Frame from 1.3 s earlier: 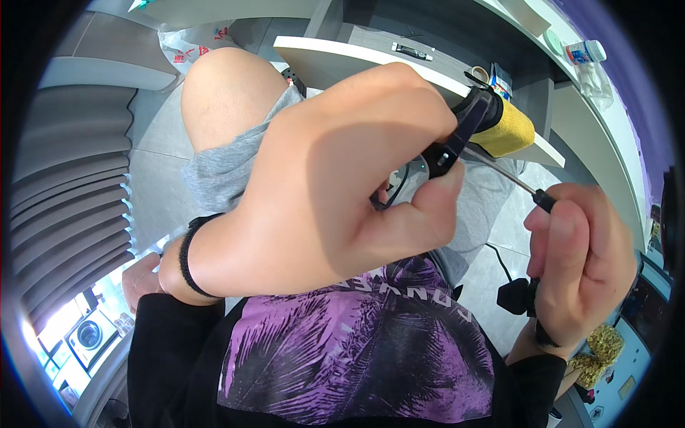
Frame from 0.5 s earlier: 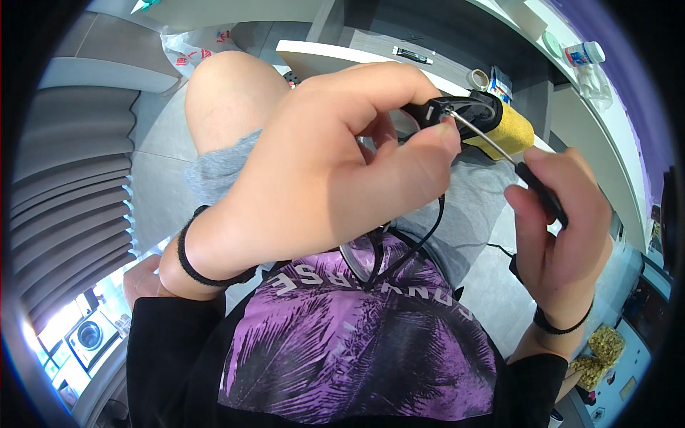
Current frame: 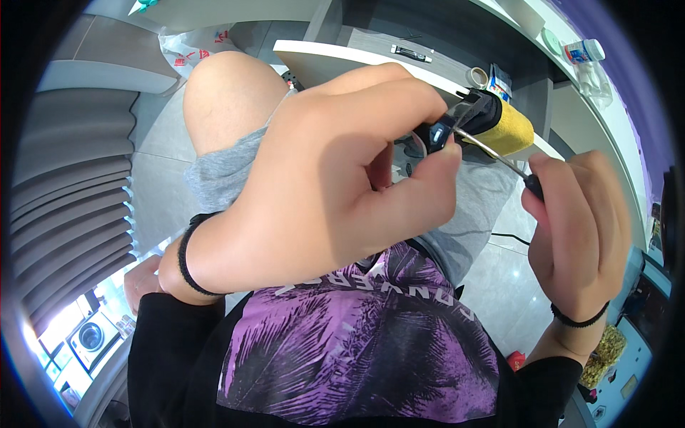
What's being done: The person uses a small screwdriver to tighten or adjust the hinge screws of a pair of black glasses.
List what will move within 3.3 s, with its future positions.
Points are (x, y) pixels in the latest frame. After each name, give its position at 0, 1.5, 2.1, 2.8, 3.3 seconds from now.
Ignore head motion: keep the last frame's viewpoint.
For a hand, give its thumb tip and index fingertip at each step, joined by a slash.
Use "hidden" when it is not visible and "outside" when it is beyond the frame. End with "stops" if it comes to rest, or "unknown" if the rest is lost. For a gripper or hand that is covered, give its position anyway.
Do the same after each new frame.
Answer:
black-framed glasses: (428, 139) (410, 162) (424, 170) (440, 165) (412, 149)
small black-handled screwdriver: (530, 181) (522, 188) (523, 184) (521, 179) (526, 67)
left hand: (432, 151)/(428, 143) (391, 174)/(416, 137) (407, 176)/(421, 139) (413, 166)/(425, 134) (403, 169)/(426, 139)
right hand: (524, 192)/(535, 155) (521, 203)/(525, 171) (528, 195)/(514, 176) (539, 165)/(507, 193) (543, 127)/(516, 87)

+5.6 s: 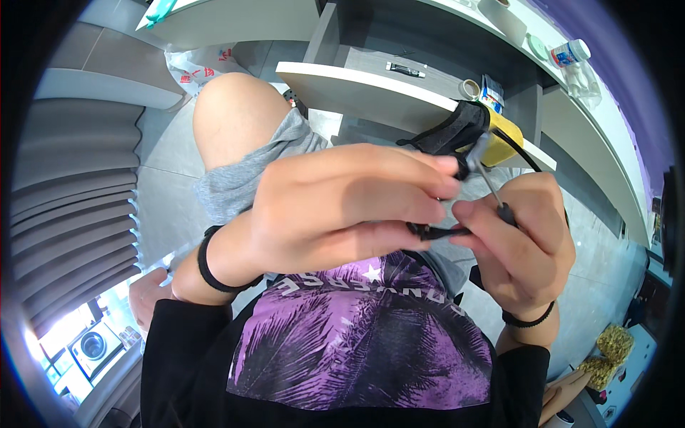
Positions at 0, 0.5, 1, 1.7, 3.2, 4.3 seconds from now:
black-framed glasses: (433, 231) (434, 185) (415, 169) (331, 214) (336, 266) (348, 278)
small black-handled screwdriver: (502, 208) (480, 180) (575, 176) (535, 191) (485, 154) (476, 169)
left hand: (402, 239)/(419, 203) (394, 182)/(418, 161) (364, 116)/(377, 97) (298, 87)/(341, 58) (380, 102)/(382, 119) (391, 142)/(391, 156)
right hand: (449, 243)/(466, 210) (441, 216)/(448, 187) (604, 295)/(536, 202) (530, 210)/(533, 170) (498, 162)/(492, 122) (484, 175)/(491, 157)

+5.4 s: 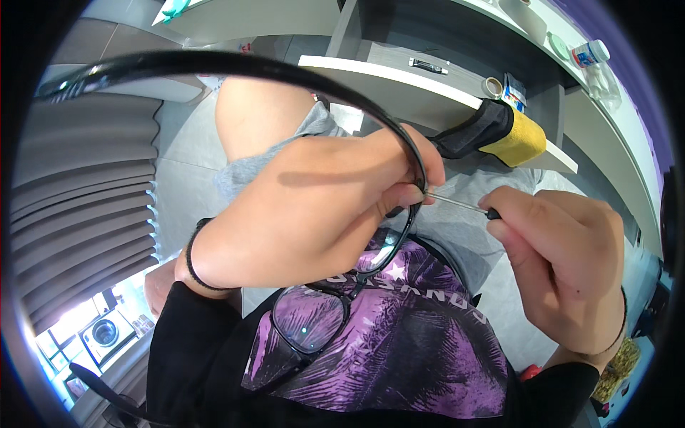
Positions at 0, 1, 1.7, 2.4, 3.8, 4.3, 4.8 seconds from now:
black-framed glasses: (355, 282) (343, 311) (273, 296) (362, 272) (345, 296) (305, 296) (280, 257)
small black-handled screwdriver: (489, 213) (489, 238) (470, 274) (517, 193) (483, 220) (464, 238) (457, 280)
left hand: (388, 191)/(414, 190) (394, 197)/(415, 208) (401, 245)/(427, 244) (410, 162)/(435, 143) (385, 184)/(410, 174) (401, 203)/(404, 204) (414, 251)/(412, 259)
right hand: (502, 236)/(502, 216) (512, 257)/(505, 221) (499, 247)/(493, 251) (525, 207)/(526, 168) (503, 234)/(504, 197) (514, 254)/(497, 225) (506, 262)/(508, 267)

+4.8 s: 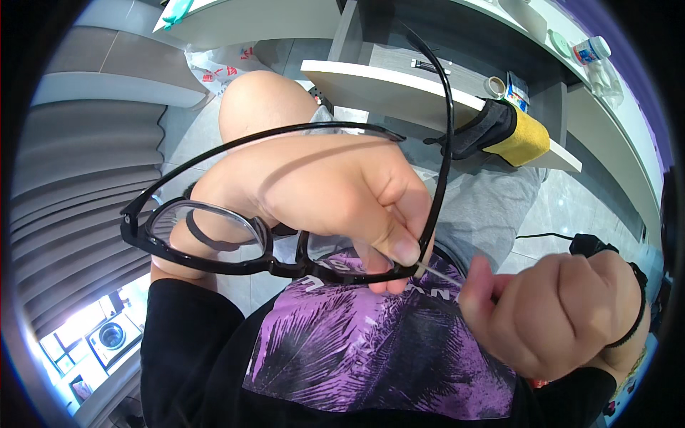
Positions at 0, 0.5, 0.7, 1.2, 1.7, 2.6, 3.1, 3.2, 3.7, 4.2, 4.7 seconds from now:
black-framed glasses: (284, 265) (326, 252) (409, 200) (419, 228) (448, 216) (473, 175) (482, 178) (470, 174) (500, 130) (506, 136) (504, 137)
small black-handled screwdriver: (458, 285) (519, 217) (547, 162) (534, 141) (477, 159) (517, 110) (527, 123) (521, 129) (553, 153) (559, 159) (557, 161)
left hand: (414, 257)/(413, 265) (421, 182)/(439, 175) (405, 104)/(419, 64) (437, 182)/(444, 162) (436, 225)/(424, 214) (395, 232)/(384, 210) (341, 133)/(338, 117) (320, 104)/(318, 84) (356, 403)/outside outside outside
right hand: (507, 266)/(508, 272) (532, 214)/(529, 196) (525, 170)/(527, 143) (466, 207)/(426, 133) (448, 266)/(374, 137) (471, 157)/(442, 96) (483, 167)/(466, 112) (478, 175)/(466, 116) (474, 153)/(508, 68) (481, 153)/(524, 68) (482, 156)/(522, 73)

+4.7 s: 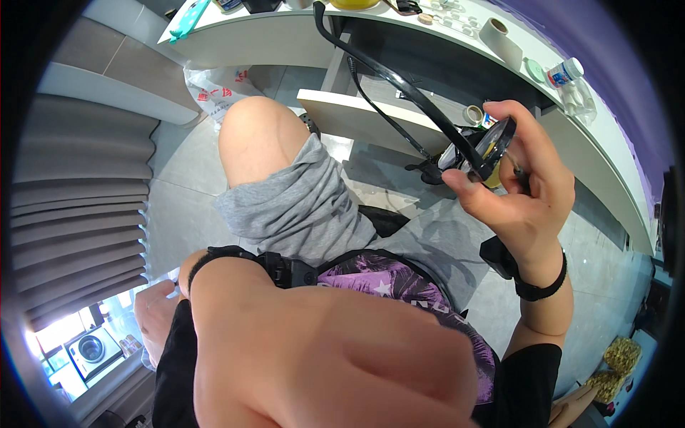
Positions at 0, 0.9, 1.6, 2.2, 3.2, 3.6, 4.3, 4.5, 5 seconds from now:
black-framed glasses: (473, 155) (474, 188) (484, 196) (502, 222) (475, 231) (465, 228) (455, 224) stops
small black-handled screwdriver: (518, 171) (490, 226) (504, 238) (521, 179) (479, 207) (461, 213) (456, 210) (468, 212) (459, 212)
yellow and dark gray cloth: (484, 169) (484, 169) (484, 169) (484, 169) (458, 178) (443, 181) (432, 177) (421, 185) (441, 183)
left hand: outside (401, 225)/(416, 209) (384, 210)/(356, 202) (341, 88)/(349, 64) (454, 202)/(456, 192) (438, 215)/(438, 202) (426, 204)/(429, 187) (416, 189)/(416, 175) (425, 211)/(428, 196)
right hand: (455, 173)/(487, 102) (445, 221)/(491, 156) (446, 236)/(493, 154) (497, 204)/(492, 180) (467, 227)/(484, 209) (451, 230)/(474, 212) stops

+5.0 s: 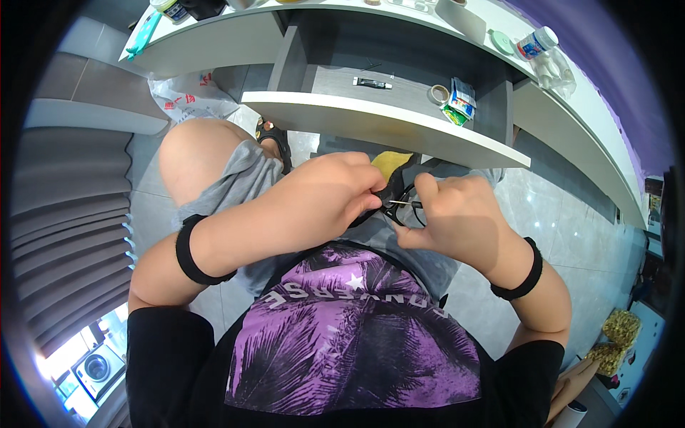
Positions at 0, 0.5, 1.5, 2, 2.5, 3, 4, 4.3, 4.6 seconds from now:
black-framed glasses: (411, 214) (434, 218) (389, 208) (304, 238) (296, 284) (303, 295) (300, 306) (288, 312) (285, 298)
small black-handled screwdriver: (414, 203) (443, 202) (421, 185) (403, 172) (422, 202) (417, 207) (443, 205) (450, 204) (506, 167)
yellow and dark gray cloth: (391, 174) (358, 124) (347, 108) stops
left hand: (372, 207)/(375, 190) (367, 64)/(362, 62) (378, 113)/(402, 79) (300, 116)/(358, 130) (336, 157)/(367, 183) (345, 164)/(359, 192) (365, 176)/(369, 210) (373, 168)/(375, 220) (368, 140)/(380, 204)
right hand: (405, 221)/(435, 203) (417, 222)/(454, 199) (416, 147)/(362, 132) (402, 175)/(381, 171) (443, 218)/(430, 203) (441, 221)/(425, 201) (451, 216)/(451, 189) (461, 204)/(454, 182) (527, 171)/(495, 143)

